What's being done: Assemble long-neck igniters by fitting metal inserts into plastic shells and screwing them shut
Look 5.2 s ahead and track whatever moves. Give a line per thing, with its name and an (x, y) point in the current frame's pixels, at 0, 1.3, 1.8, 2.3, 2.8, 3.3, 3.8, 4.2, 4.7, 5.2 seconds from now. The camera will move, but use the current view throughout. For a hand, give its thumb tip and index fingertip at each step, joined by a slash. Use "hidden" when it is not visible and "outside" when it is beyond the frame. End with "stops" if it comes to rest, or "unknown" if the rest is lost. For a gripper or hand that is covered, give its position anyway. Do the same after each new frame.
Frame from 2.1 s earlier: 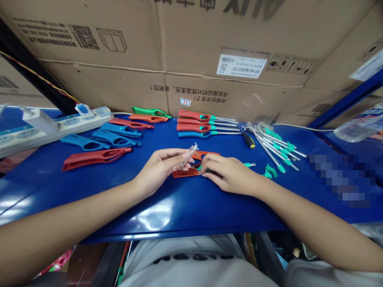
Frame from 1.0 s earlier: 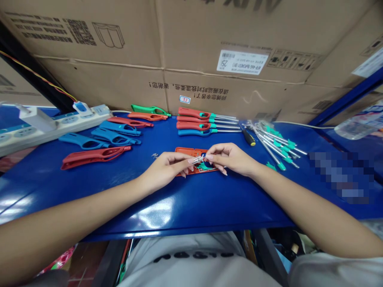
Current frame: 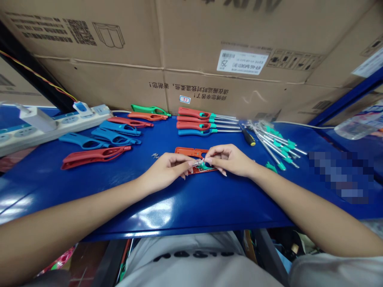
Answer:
left hand: (200, 163)/(200, 168) (196, 164)/(201, 166) (198, 166)/(201, 167) (199, 167)/(201, 168) (199, 167)/(202, 167) (200, 167)/(202, 168) (200, 168)/(203, 170) (197, 162)/(196, 159) (191, 168)/(194, 168) (193, 171)/(194, 170)

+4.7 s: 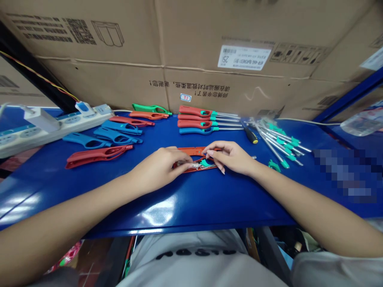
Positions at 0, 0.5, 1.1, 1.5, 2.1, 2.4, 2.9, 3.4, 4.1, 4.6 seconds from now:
left hand: (193, 166)/(196, 167) (194, 170)/(195, 168) (193, 171)/(195, 170) (193, 170)/(194, 171) (193, 170)/(193, 170) (193, 170)/(194, 171) (193, 171)/(195, 167) (193, 173)/(207, 170) stops
right hand: (205, 153)/(204, 155) (206, 153)/(204, 155) (205, 154)/(203, 157) (208, 172)/(196, 171) (206, 170)/(195, 171) (208, 171)/(197, 169) (213, 169)/(210, 166) (213, 169)/(213, 169) (215, 165)/(211, 166) (213, 166)/(212, 168)

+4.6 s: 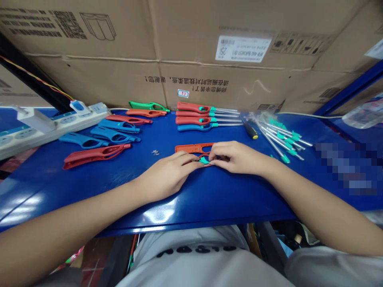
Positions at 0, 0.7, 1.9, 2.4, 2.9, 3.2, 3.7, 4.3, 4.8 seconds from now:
orange plastic shell cover half: (194, 148) (194, 148) (194, 148) (194, 148) (194, 148) (194, 148) (195, 149) (198, 148) (196, 160)
left hand: (191, 170)/(206, 167) (190, 171)/(205, 167) (189, 172)/(204, 168) (191, 172)/(206, 167) (190, 171)/(206, 167) (191, 171)/(206, 167) (191, 170)/(206, 166) (187, 155)/(193, 143) (188, 166)/(190, 159)
right hand: (213, 163)/(211, 165) (211, 168)/(205, 168) (210, 167)/(208, 170) (216, 162)/(217, 166) (214, 163)/(214, 164) (213, 163)/(214, 164) (215, 152)/(211, 152) (213, 142)/(208, 141) (207, 167)/(203, 155)

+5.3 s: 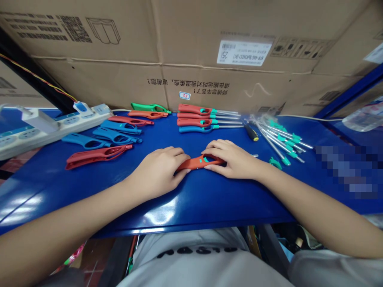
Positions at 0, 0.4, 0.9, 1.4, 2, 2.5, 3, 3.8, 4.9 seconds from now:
orange igniter body with green trigger and metal neck: (197, 166) (197, 166) (198, 162) (198, 154) (198, 161) (196, 156) (195, 162) (197, 161) (191, 160)
orange plastic shell cover half: (196, 163) (196, 163) (198, 160) (198, 152) (198, 158) (196, 153) (195, 160) (197, 158) (191, 158)
left hand: (188, 168)/(190, 162) (186, 170)/(189, 163) (192, 165)/(190, 159) (189, 157)/(187, 153) (192, 163)/(191, 158) (193, 162)/(192, 150) (197, 169)/(193, 161) (194, 165)/(190, 163) (192, 163)/(190, 158)
right hand: (207, 168)/(201, 158) (207, 168)/(201, 157) (208, 165)/(203, 158) (209, 157)/(209, 151) (208, 162)/(212, 157) (215, 151)/(216, 152) (213, 162)/(205, 157) (208, 162)/(209, 160) (211, 159)/(213, 156)

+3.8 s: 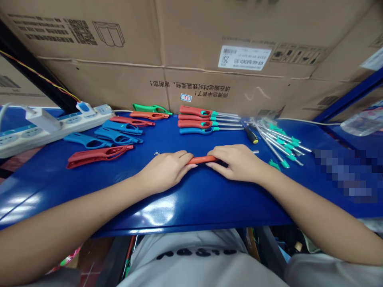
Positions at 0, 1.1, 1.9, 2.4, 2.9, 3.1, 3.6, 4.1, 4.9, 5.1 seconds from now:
orange igniter body with green trigger and metal neck: (197, 162) (192, 161) (186, 154) (190, 163) (191, 166) (191, 163) (195, 154) (200, 170) (199, 163) (201, 163)
orange plastic shell cover half: (197, 159) (192, 159) (186, 152) (190, 161) (192, 164) (191, 162) (195, 153) (200, 168) (199, 161) (201, 161)
small green plastic collar: hidden hidden (218, 147) (209, 159) (210, 163) (210, 160) (220, 149) (222, 152) (227, 158) (229, 159)
left hand: (195, 166)/(190, 164) (192, 164)/(190, 159) (186, 157)/(183, 155) (192, 167)/(189, 165) (193, 170)/(183, 173) (192, 168)/(184, 169) (186, 161)/(182, 159) (193, 174)/(188, 175) (194, 167)/(196, 158) (193, 168)/(197, 157)
right hand: (208, 164)/(209, 161) (211, 160)/(213, 157) (219, 148)/(218, 147) (209, 162)/(208, 160) (209, 165)/(210, 165) (210, 162)/(210, 161) (219, 152)/(219, 152) (206, 178)/(203, 166) (209, 160)/(208, 148) (236, 138)/(234, 128)

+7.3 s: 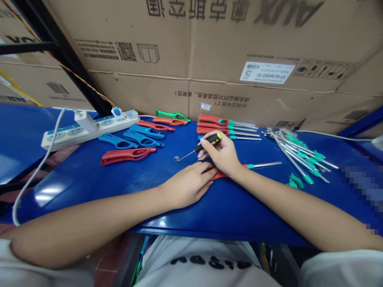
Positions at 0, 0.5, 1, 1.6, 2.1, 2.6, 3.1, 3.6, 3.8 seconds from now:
black and yellow screwdriver: (205, 143) (205, 143) (207, 143) (211, 141) (226, 130) (242, 146) stops
small metal screw: hidden hidden hidden (179, 153) (191, 147) (213, 159) (210, 164) (209, 167) (209, 168)
left hand: (212, 182)/(222, 175) (212, 182)/(221, 175) (212, 182)/(220, 174) (211, 182)/(221, 175) (211, 180)/(223, 170) (217, 168)/(216, 163) (216, 167)/(215, 173) (216, 170)/(215, 176) (216, 171)/(215, 176)
right hand: (201, 139)/(205, 139) (203, 138)/(206, 138) (203, 138)/(207, 138) (208, 137)/(211, 137) (229, 118)/(229, 124) (248, 128)/(245, 140) (242, 132)/(239, 142) stops

